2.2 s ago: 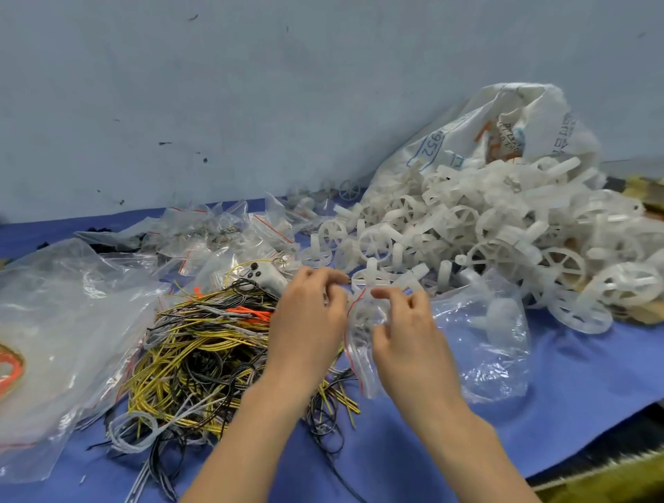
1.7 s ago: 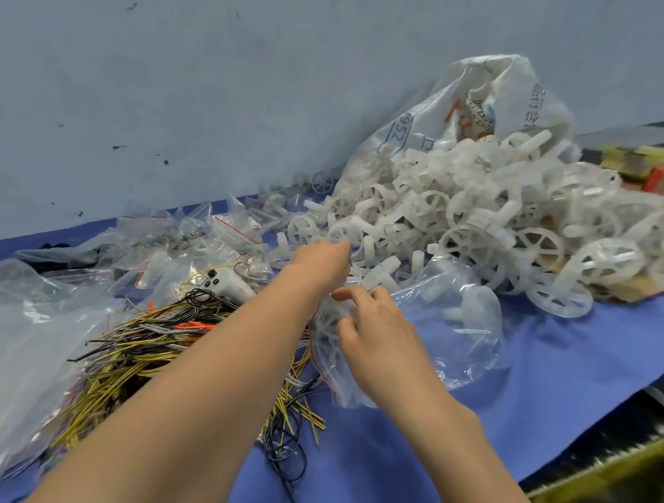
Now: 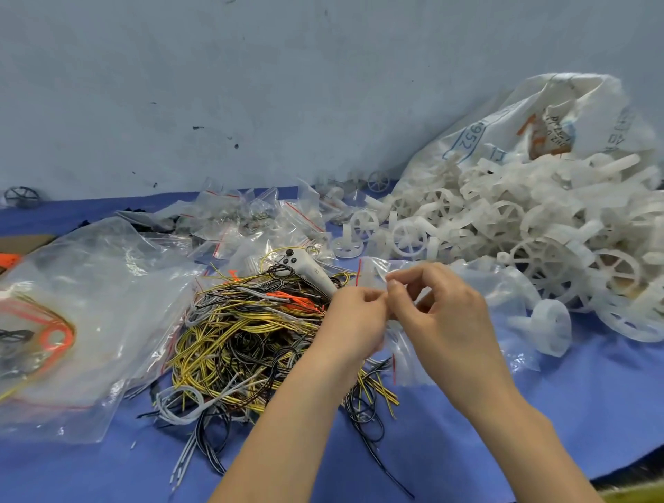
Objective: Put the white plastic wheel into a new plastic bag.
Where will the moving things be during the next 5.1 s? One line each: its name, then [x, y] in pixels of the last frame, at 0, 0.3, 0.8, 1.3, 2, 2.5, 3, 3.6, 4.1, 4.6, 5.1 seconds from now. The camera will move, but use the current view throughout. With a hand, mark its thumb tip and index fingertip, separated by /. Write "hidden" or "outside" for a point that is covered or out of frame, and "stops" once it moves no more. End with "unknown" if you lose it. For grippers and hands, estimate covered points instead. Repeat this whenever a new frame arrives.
clear zip bag with red seal: [456, 316] [449, 294] [427, 306] [450, 302] [446, 306] [436, 300] [428, 315] [417, 310] [396, 321] [389, 313] [400, 313]
white plastic wheel: hidden hidden [446, 341] [463, 339] [458, 341] [454, 338] [450, 342] [447, 346] hidden hidden hidden
white plastic wheel: hidden hidden hidden hidden [407, 253] [418, 289] [415, 299] [412, 312] [398, 336] hidden hidden
right hand: [390, 285]/[388, 287] [378, 295]/[375, 295] [433, 259]/[428, 263] [457, 255]/[451, 264] [446, 250]/[440, 260] [450, 251]/[440, 255] [412, 271]/[406, 271] [420, 260]/[414, 266] [394, 269]/[388, 277] [384, 259]/[377, 268] [383, 250]/[376, 259]

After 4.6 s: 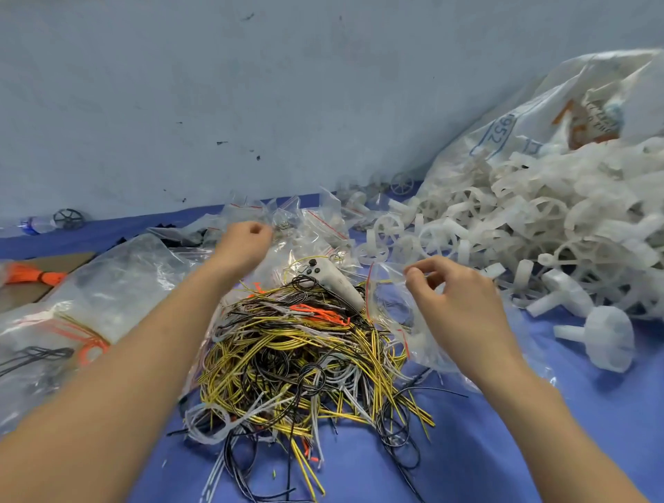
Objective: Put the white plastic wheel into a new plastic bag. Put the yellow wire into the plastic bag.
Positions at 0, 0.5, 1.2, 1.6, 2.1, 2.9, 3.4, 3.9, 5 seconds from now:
clear zip bag with red seal: [420, 327] [432, 326] [453, 323] [448, 326] [465, 344] [427, 350] [437, 343] [440, 349] [439, 342]
small clear packet of metal parts: hidden [247, 219] [252, 219] [247, 167] [343, 246] [359, 270] [348, 287] [401, 298] [435, 350]
left hand: [268, 228]/[273, 239] [250, 245]/[242, 247] [236, 223]/[245, 219] [230, 132]/[243, 143] [300, 219]/[327, 208] [352, 265]/[361, 258] [357, 281]/[368, 272] [429, 291]/[449, 274] [430, 322]/[424, 310]
right hand: [411, 269]/[404, 278] [410, 258]/[402, 268] [411, 257]/[405, 269] [428, 267]/[395, 247] [389, 303]/[368, 312] [392, 283]/[382, 305] [417, 272]/[401, 252] [418, 282]/[390, 270] [427, 272]/[400, 267]

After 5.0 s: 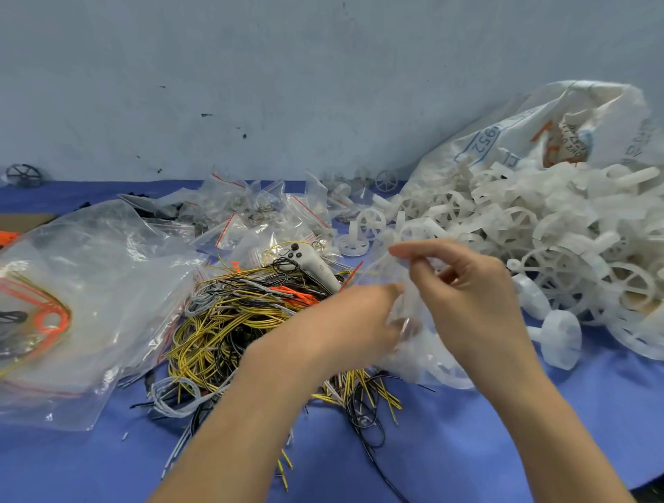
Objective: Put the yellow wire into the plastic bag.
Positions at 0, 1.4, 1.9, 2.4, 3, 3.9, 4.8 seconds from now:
clear zip bag with red seal: [417, 327] [395, 329] [396, 332] [399, 332] [397, 333] [396, 334] [413, 335]
white plastic wheel: [449, 366] [442, 387] [444, 389] [446, 389] [447, 390] stops
small clear packet of metal parts: [410, 337] [389, 345] [389, 348] [392, 347] hidden hidden hidden
yellow wire bundle: hidden hidden [263, 314] [249, 240] [186, 257] [212, 178] [352, 277]
left hand: [408, 310]/[403, 299] [243, 278]/[252, 271] [264, 319]/[259, 312] [228, 225]/[229, 231] [160, 230]/[159, 226] [178, 172]/[187, 188] [344, 264]/[355, 290]
right hand: [412, 261]/[388, 252] [405, 248]/[380, 237] [405, 249]/[378, 239] [412, 252]/[385, 244] [401, 259]/[375, 253] [399, 252]/[376, 248] [410, 259]/[399, 242]

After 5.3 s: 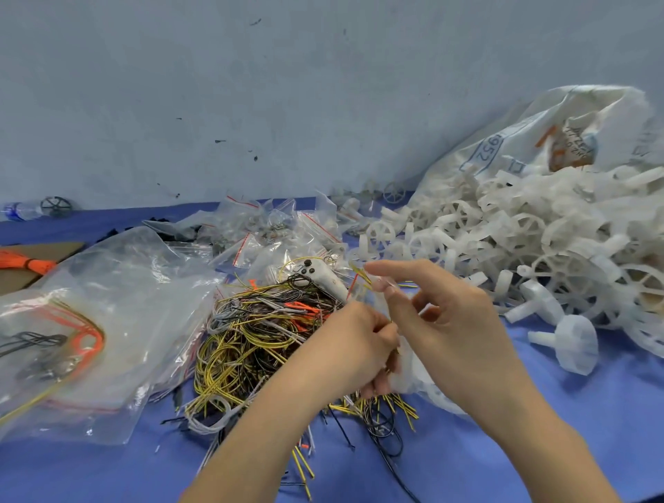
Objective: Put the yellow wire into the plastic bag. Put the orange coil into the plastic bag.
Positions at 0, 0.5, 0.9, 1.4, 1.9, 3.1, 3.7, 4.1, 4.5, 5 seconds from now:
clear zip bag with red seal: [413, 353] [363, 367] [404, 359] [392, 337] stops
yellow wire bundle: [365, 280] [382, 303] [399, 325] [423, 356] stops
orange wire coil: [304, 310] [304, 310] [304, 310] [304, 310] [304, 310] [255, 291] [270, 311] [254, 316] [257, 317] [217, 283]
right hand: [383, 290]/[364, 272] [349, 314]/[314, 299] [390, 285]/[364, 275] [414, 262]/[393, 253] [412, 257]/[388, 252] [418, 257]/[393, 252] stops

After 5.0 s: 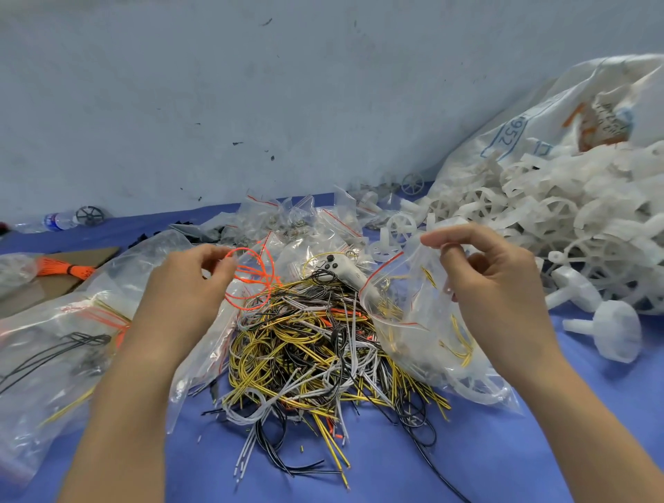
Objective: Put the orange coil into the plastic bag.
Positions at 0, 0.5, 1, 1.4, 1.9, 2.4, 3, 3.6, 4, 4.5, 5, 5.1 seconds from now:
clear zip bag with red seal: [427, 326] [429, 326] [436, 334] [447, 339] [453, 341] [442, 331] [433, 331] [433, 327] [431, 328] [429, 327] [434, 330] [436, 341]
orange wire coil: [251, 279] [338, 270] [401, 281] [421, 297] [444, 325] [437, 325] [432, 335] [441, 333] [436, 332] [435, 333] [437, 332] [433, 338]
black wire bundle: hidden hidden hidden hidden [327, 277] [327, 277] [327, 277] [327, 277] [325, 278] [277, 239] [382, 296] [392, 274]
left hand: [234, 253]/[238, 250] [314, 255]/[326, 249] [373, 261]/[378, 269] [404, 262]/[411, 264] [419, 294]/[426, 312] [401, 304]/[446, 308] [368, 293]/[392, 296] [318, 286]/[313, 286] [320, 290]/[316, 291] [261, 203]/[268, 213] [378, 283]/[390, 295] [406, 309]/[406, 319]
right hand: [445, 247]/[422, 241] [446, 247]/[422, 241] [434, 255]/[410, 254] [452, 250]/[426, 242] [432, 263]/[397, 253] [435, 258]/[405, 247] [431, 256]/[401, 249] [442, 255]/[411, 242] [438, 254]/[407, 245] [435, 255]/[406, 243] [432, 244]/[413, 225] [423, 246]/[402, 225]

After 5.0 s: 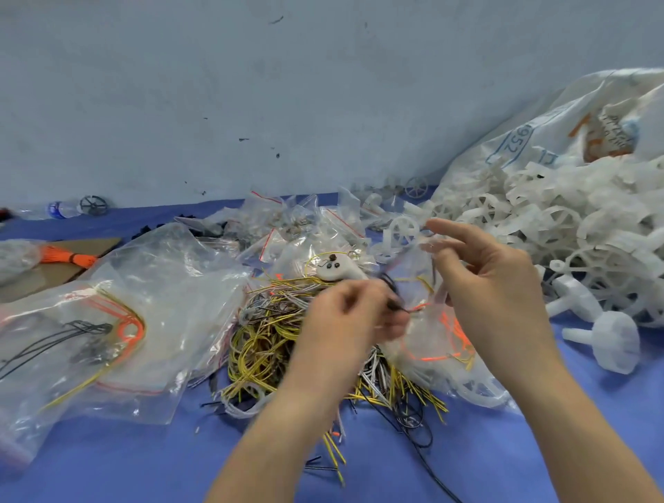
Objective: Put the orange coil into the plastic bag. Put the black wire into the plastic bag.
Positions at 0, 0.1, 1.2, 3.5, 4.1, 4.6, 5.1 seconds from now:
clear zip bag with red seal: [438, 332] [440, 342] [364, 346] [356, 338] [368, 354] [367, 357] [366, 352]
yellow wire bundle: [465, 359] [460, 358] [379, 358] hidden hidden hidden hidden
orange wire coil: [443, 333] [445, 336] [374, 336] [363, 330] hidden hidden hidden
black wire bundle: [392, 294] [401, 273] [265, 366] [247, 329] hidden hidden hidden
crumpled clear packet of small parts: hidden hidden outside [30, 320] stops
small black plastic part: hidden hidden hidden hidden [98, 370] [84, 360] [173, 269]
left hand: [384, 283]/[395, 295] [410, 310]/[410, 320] outside/[6, 252] [108, 341]/[102, 325] [116, 368]/[110, 363] [94, 354]/[100, 364] [188, 267]/[194, 253]
right hand: [440, 247]/[422, 227] [431, 248]/[411, 227] [262, 288]/[248, 275] [272, 283]/[254, 280] [348, 283]/[322, 276] [358, 301]/[330, 296] [369, 293]/[341, 287]

